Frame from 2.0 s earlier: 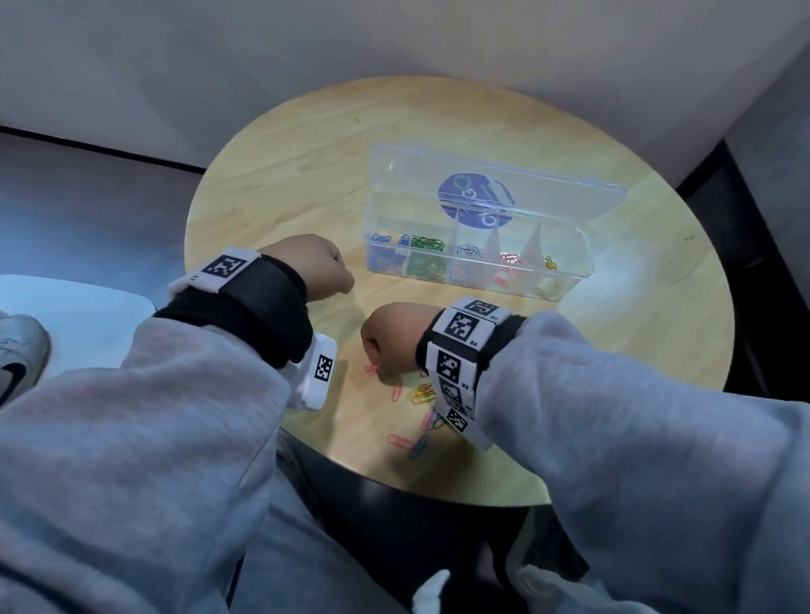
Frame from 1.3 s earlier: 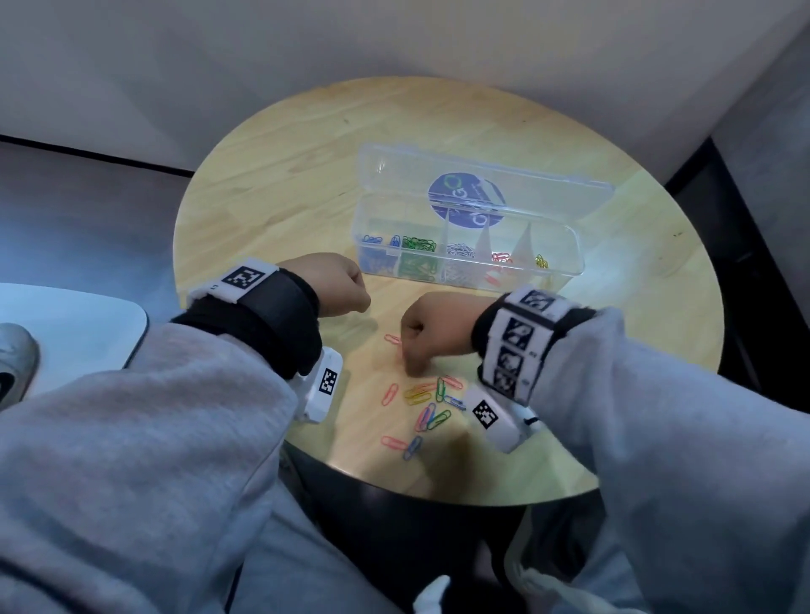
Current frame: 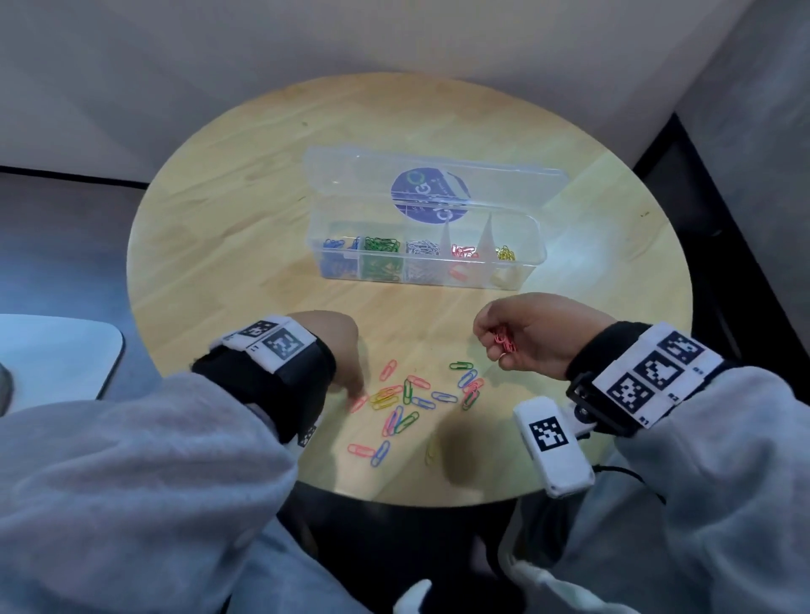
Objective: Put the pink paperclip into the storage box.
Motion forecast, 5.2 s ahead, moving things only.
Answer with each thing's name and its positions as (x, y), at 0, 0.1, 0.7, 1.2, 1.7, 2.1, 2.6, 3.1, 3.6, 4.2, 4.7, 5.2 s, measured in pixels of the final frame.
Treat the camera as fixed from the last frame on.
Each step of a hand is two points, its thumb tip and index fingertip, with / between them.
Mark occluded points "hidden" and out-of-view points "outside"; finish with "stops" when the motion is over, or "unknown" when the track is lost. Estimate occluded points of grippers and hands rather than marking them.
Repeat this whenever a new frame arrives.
bunch of pink paperclips: (505, 342) (506, 353) hidden hidden hidden hidden hidden (490, 342) hidden hidden (465, 341) (461, 345)
left hand: (364, 392)/(337, 378) (360, 399)/(343, 383) (367, 411)/(341, 387) (358, 398)/(349, 386) (360, 394)/(357, 387) (357, 379)/(349, 379) (373, 348)/(365, 331) (368, 306)/(388, 310) (396, 377)/(373, 359) (409, 360)/(382, 372) (396, 273)/(400, 333) (405, 390)/(383, 373)
right hand: (479, 324)/(477, 334) (478, 345)/(469, 350) (471, 393)/(484, 375) (453, 395)/(463, 380) (489, 388)/(486, 382) (455, 398)/(458, 382) (473, 391)/(476, 392) (470, 334)/(458, 332) (423, 376)/(431, 367) (441, 384)/(445, 386) (448, 333)/(461, 327) (445, 341)/(435, 328)

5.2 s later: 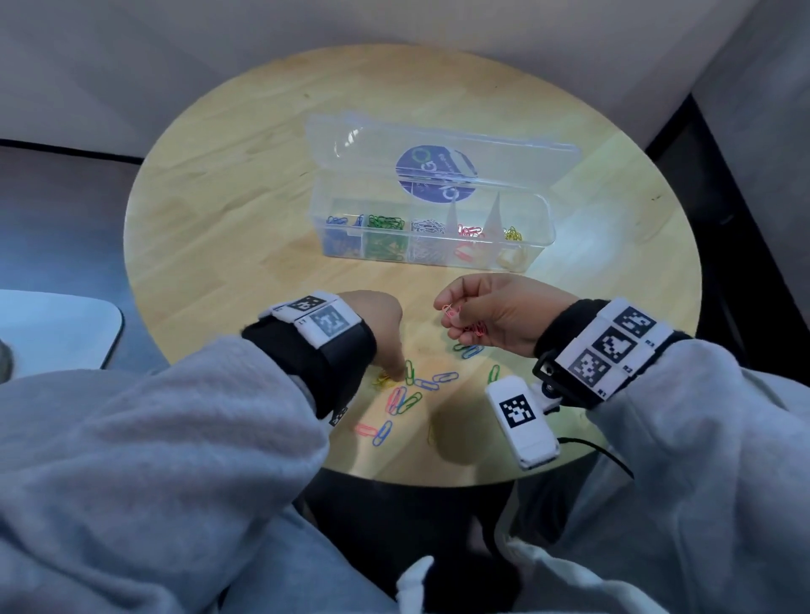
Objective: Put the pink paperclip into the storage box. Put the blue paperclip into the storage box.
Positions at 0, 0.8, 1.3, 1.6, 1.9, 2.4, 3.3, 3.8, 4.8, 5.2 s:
bunch of pink paperclips: (466, 325) hidden hidden hidden hidden (468, 321) (504, 288) (515, 222) (475, 232) (475, 232)
bunch of pink paperclips: hidden hidden hidden hidden hidden (353, 337) (394, 267) (416, 229) hidden hidden
left hand: (407, 370)/(385, 353) (370, 301)/(368, 302) (372, 306)/(365, 294) (373, 403)/(367, 389) (367, 440)/(371, 425) (378, 332)/(372, 326) (412, 351)/(400, 348) (429, 216)/(435, 209) (451, 220)/(456, 215) (417, 365)/(426, 354)
right hand: (449, 321)/(440, 307) (412, 387)/(406, 382) (403, 401)/(395, 397) (419, 368)/(415, 368) (432, 342)/(442, 338) (455, 310)/(440, 304) (488, 262)/(473, 266) (524, 226)/(498, 200) (505, 229)/(498, 215) (501, 339)/(484, 336)

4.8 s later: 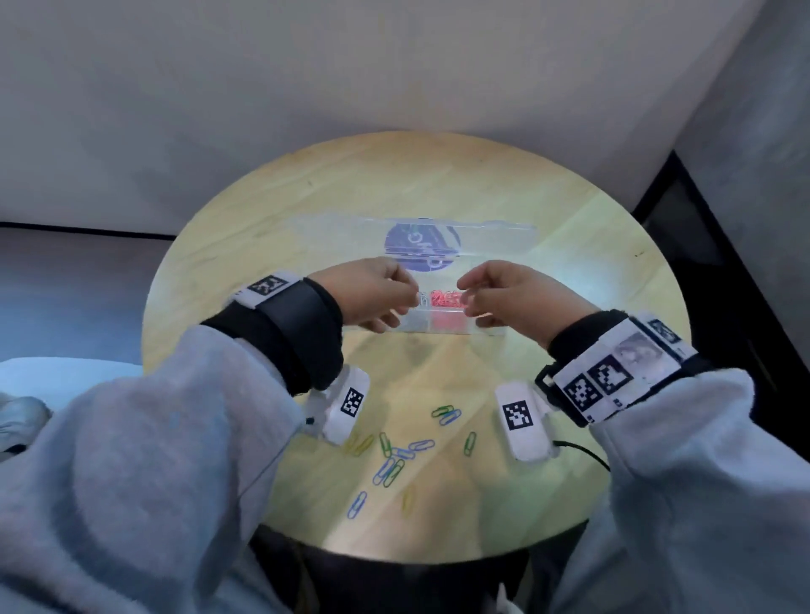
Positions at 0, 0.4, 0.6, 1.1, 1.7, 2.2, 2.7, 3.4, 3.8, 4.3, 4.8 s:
bunch of blue paperclips: (397, 458) (397, 458) (397, 458) (397, 458) (392, 409) hidden hidden (323, 388) (308, 389) (327, 383) (361, 403)
left hand: (415, 297)/(418, 293) (388, 435)/(401, 423) (394, 451)/(419, 432) (404, 450)/(407, 428) (385, 421)/(378, 412) (380, 449)/(375, 450) (388, 485)/(377, 468) (334, 378)/(321, 374) (328, 373)/(327, 369) (340, 336)/(348, 358) (372, 347)/(386, 385)
right hand: (467, 302)/(458, 291) (473, 407)/(458, 403) (466, 421)/(451, 418) (448, 428)/(448, 423) (450, 408)/(440, 417) (434, 448)/(429, 443) (431, 452)/(432, 451) (388, 454)/(384, 467) (364, 496)/(344, 488) (383, 438)/(385, 444) (393, 385)/(390, 376)

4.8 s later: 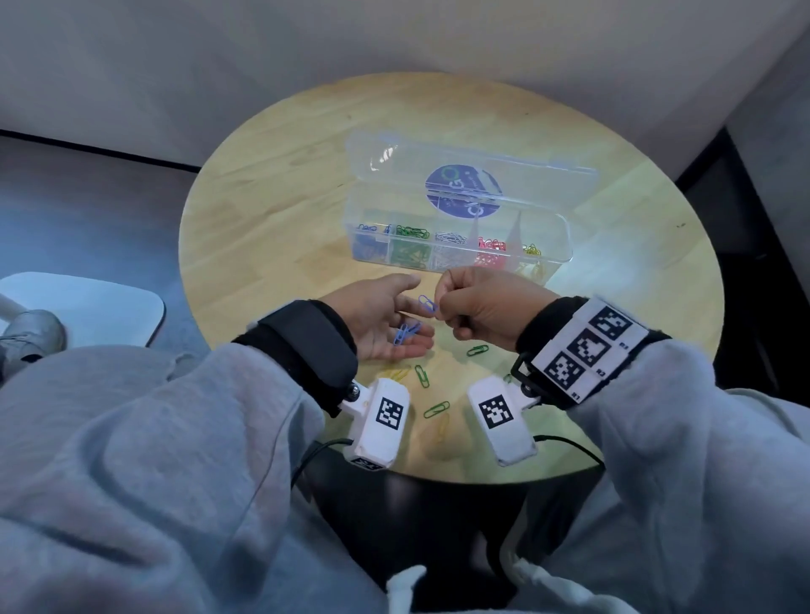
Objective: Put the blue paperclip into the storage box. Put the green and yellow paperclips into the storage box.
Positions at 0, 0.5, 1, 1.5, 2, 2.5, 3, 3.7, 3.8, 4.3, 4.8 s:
bunch of blue paperclips: (405, 332) (416, 320) (382, 297) (344, 215) (378, 230) stops
bunch of green paperclips: (437, 386) (437, 386) (437, 386) (437, 386) (437, 386) (437, 386) (437, 386) (445, 322) (445, 326) (446, 345) (448, 364)
left hand: (420, 278)/(432, 316) (410, 262)/(443, 302) (389, 293)/(409, 279) (337, 231)/(352, 198) (365, 194)/(373, 181) (405, 355)/(415, 337) (419, 365)/(427, 365) (421, 323)/(453, 331) (426, 326)/(447, 336) (443, 408)/(434, 396) (444, 369)/(434, 362)
right hand: (439, 317)/(442, 304) (445, 319)/(402, 284) (490, 367)/(464, 336) (494, 376)/(475, 356) (489, 367)/(486, 347) (486, 366)/(485, 348) (482, 373)/(468, 364) (485, 344)/(482, 338) (487, 342)/(481, 339) (473, 363)/(451, 346) (479, 350)/(476, 349)

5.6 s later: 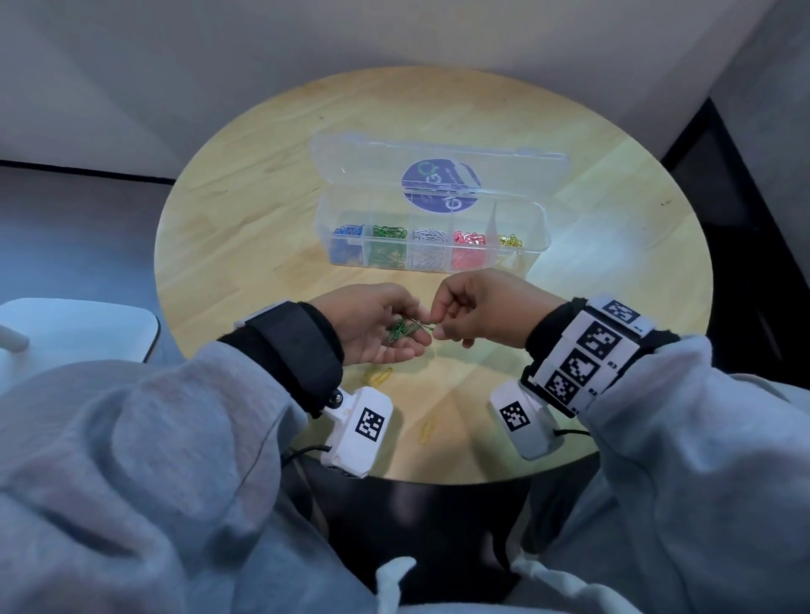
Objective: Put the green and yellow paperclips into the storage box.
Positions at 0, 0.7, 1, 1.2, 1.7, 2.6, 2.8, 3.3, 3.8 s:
bunch of green paperclips: (402, 329) (340, 295) (318, 281) (322, 277) (307, 269) (336, 237) (358, 212) (390, 232) (390, 232)
bunch of yellow paperclips: (378, 377) (378, 377) (378, 377) (378, 377) (376, 377) (493, 245) (520, 215) (512, 237) (512, 237)
left hand: (418, 303)/(430, 321) (369, 252)/(370, 285) (346, 235)/(350, 264) (350, 231)/(354, 260) (331, 221)/(335, 250) (339, 186)/(353, 212) (368, 162)/(380, 194) (396, 156)/(400, 172) (378, 172)/(363, 124)
right hand: (434, 333)/(436, 322) (423, 405)/(413, 393) (420, 427)/(413, 424) (405, 395)/(406, 401) (382, 374)/(374, 373) (474, 268)/(479, 262) (526, 221)/(527, 217) (535, 190)/(537, 191) (521, 205)/(526, 148)

